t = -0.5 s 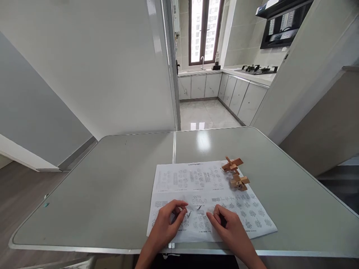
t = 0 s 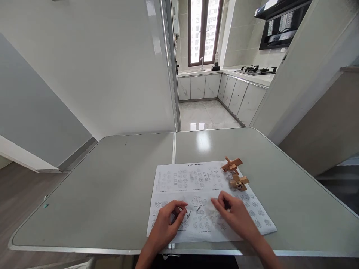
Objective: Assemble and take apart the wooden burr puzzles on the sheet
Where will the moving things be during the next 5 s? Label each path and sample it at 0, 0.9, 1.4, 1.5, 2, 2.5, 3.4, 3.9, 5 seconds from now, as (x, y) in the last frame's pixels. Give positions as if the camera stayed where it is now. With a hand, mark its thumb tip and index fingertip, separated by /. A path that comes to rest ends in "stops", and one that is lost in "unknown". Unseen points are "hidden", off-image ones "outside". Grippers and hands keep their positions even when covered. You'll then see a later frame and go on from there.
dark wooden burr puzzle: (232, 165) (211, 160) (177, 195) (177, 196) (178, 202) (178, 202) (177, 205) (177, 208) (179, 210)
left hand: (186, 210)/(188, 208) (186, 211)/(188, 208) (178, 207)/(167, 187) (180, 207)/(169, 187) (184, 214)/(171, 189) (185, 215)/(174, 190) (185, 217)/(167, 188) (187, 222)/(172, 189) (189, 227)/(175, 190)
right hand: (212, 198)/(226, 210) (216, 168)/(214, 168) (187, 194)/(185, 199) (187, 194)/(184, 200) (187, 198)/(183, 195) (187, 199)/(184, 198) (185, 204)/(186, 203) (188, 197)/(185, 200) (186, 201)/(194, 210)

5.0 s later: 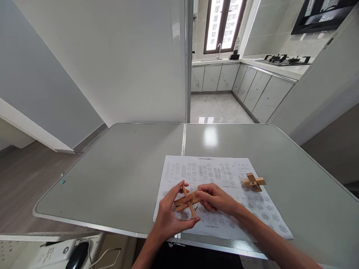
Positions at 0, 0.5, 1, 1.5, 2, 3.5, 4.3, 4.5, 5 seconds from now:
dark wooden burr puzzle: (187, 201) (187, 200) (186, 199) (183, 195) (179, 193) hidden hidden hidden hidden
dark wooden slat with notched slot: hidden hidden hidden hidden hidden (186, 189) (187, 191) (188, 194) (188, 197)
left hand: (196, 218)/(185, 181) (199, 219)/(185, 180) (200, 222)/(185, 181) (195, 214)/(180, 177) (189, 203)/(177, 175) (179, 191)/(183, 189) (181, 194)/(184, 187) (179, 193)/(182, 185) (175, 191)/(178, 185)
right hand: (195, 193)/(203, 203) (194, 190)/(200, 202) (193, 192)/(199, 203) (193, 191)/(190, 194) (186, 209)/(189, 211) (201, 179)/(200, 178) (193, 195)/(200, 203) (193, 199)/(202, 205) (194, 202)/(202, 205)

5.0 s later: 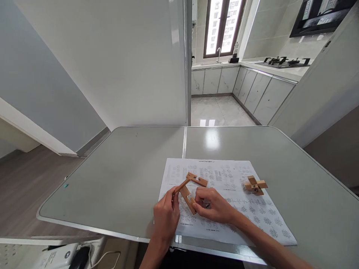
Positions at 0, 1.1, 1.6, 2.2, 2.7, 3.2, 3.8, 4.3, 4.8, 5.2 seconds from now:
dark notched wooden slat: (197, 179) (200, 173) (197, 173) (200, 179) (182, 164) (174, 164) stops
dark wooden slat with notched slot: (189, 200) (197, 179) (196, 181) (199, 185) (184, 170) (176, 169) stops
dark slotted wooden slat: (182, 185) (190, 191) (195, 189) (197, 192) (182, 177) (173, 177) stops
light wooden burr puzzle: (255, 186) (255, 186) (255, 186) (255, 186) (255, 186) (255, 186) (255, 186) (251, 184) (205, 167) (206, 166)
left hand: (177, 195)/(179, 188) (186, 187)/(184, 193) (188, 185)/(184, 182) (205, 200)/(203, 177) (190, 178)/(182, 166) (168, 162)/(165, 157) (161, 159)/(160, 158) (161, 158)/(160, 158) (208, 170)/(203, 159) (210, 171)/(206, 161)
right hand: (195, 205)/(203, 209) (209, 173)/(208, 177) (206, 176)/(202, 174) (205, 177)/(202, 176) (206, 177)/(204, 173) (206, 178)/(204, 175) (243, 180)/(241, 177) (257, 182)/(256, 184) (212, 164)/(211, 169) (211, 168)/(209, 170)

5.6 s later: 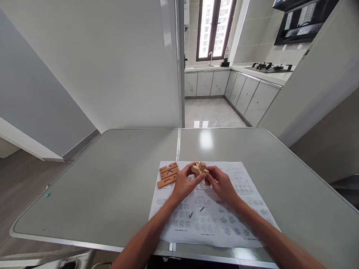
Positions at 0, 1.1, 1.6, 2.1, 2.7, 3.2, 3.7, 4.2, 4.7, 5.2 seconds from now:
light wooden burr puzzle: (200, 170) (200, 174) (202, 169) (199, 171) (201, 177) (204, 178) (207, 181) stops
left hand: (204, 175)/(200, 164) (208, 183)/(202, 164) (204, 175)/(198, 163) (205, 180)/(198, 164) (208, 186)/(202, 169) (207, 187)/(204, 169) (206, 184)/(209, 173) (206, 184)/(210, 172) (210, 187)/(208, 172) (213, 190)/(208, 172)
right hand: (206, 173)/(205, 173) (206, 170)/(206, 174) (209, 171)/(203, 171) (207, 170)/(201, 169) (208, 173)/(205, 178) (208, 174)/(209, 182) (209, 174)/(218, 184) (210, 171)/(212, 180) stops

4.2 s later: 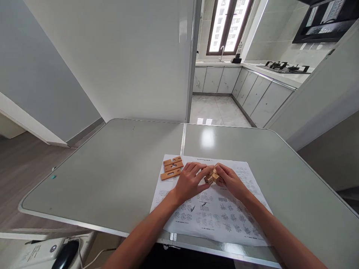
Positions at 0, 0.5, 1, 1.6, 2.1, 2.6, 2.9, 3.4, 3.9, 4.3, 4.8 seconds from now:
light notched wooden block: hidden hidden hidden (207, 171) (192, 168) (184, 164) stops
light notched wooden block: hidden hidden hidden (213, 167) (214, 164) (211, 165) (207, 168) (203, 169) (194, 163) (190, 166) (189, 165)
light notched wooden block: hidden hidden hidden (221, 168) (221, 164) (218, 167) (213, 170) (205, 173) (207, 162) (205, 163) (198, 166)
left hand: (209, 179)/(215, 168) (214, 183)/(214, 167) (217, 185)/(214, 168) (214, 180)/(205, 162) (197, 173)/(192, 167) (190, 168)/(187, 152) (209, 185)/(205, 157) (212, 180)/(205, 159) (199, 169)/(194, 154) (196, 170)/(191, 159) (192, 168)/(190, 156)
right hand: (216, 166)/(216, 176) (216, 166)/(216, 178) (215, 165)/(217, 178) (223, 158)/(226, 172) (225, 157)/(228, 170) (222, 158)/(224, 171) (218, 161)/(216, 170) (211, 168)/(209, 173) (212, 165)/(210, 162) (210, 167)/(208, 163) (206, 171)/(200, 165)

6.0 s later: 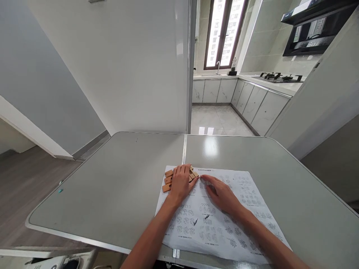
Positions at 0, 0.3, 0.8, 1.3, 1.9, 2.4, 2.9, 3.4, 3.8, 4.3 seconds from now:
left hand: (198, 176)/(193, 167) (198, 176)/(193, 166) (168, 167)/(167, 164) (162, 175)/(163, 170) (172, 192)/(174, 174) (173, 191)/(175, 175) (172, 192)/(174, 175) (171, 191)/(174, 183) (171, 192)/(171, 185) (171, 193)/(172, 180)

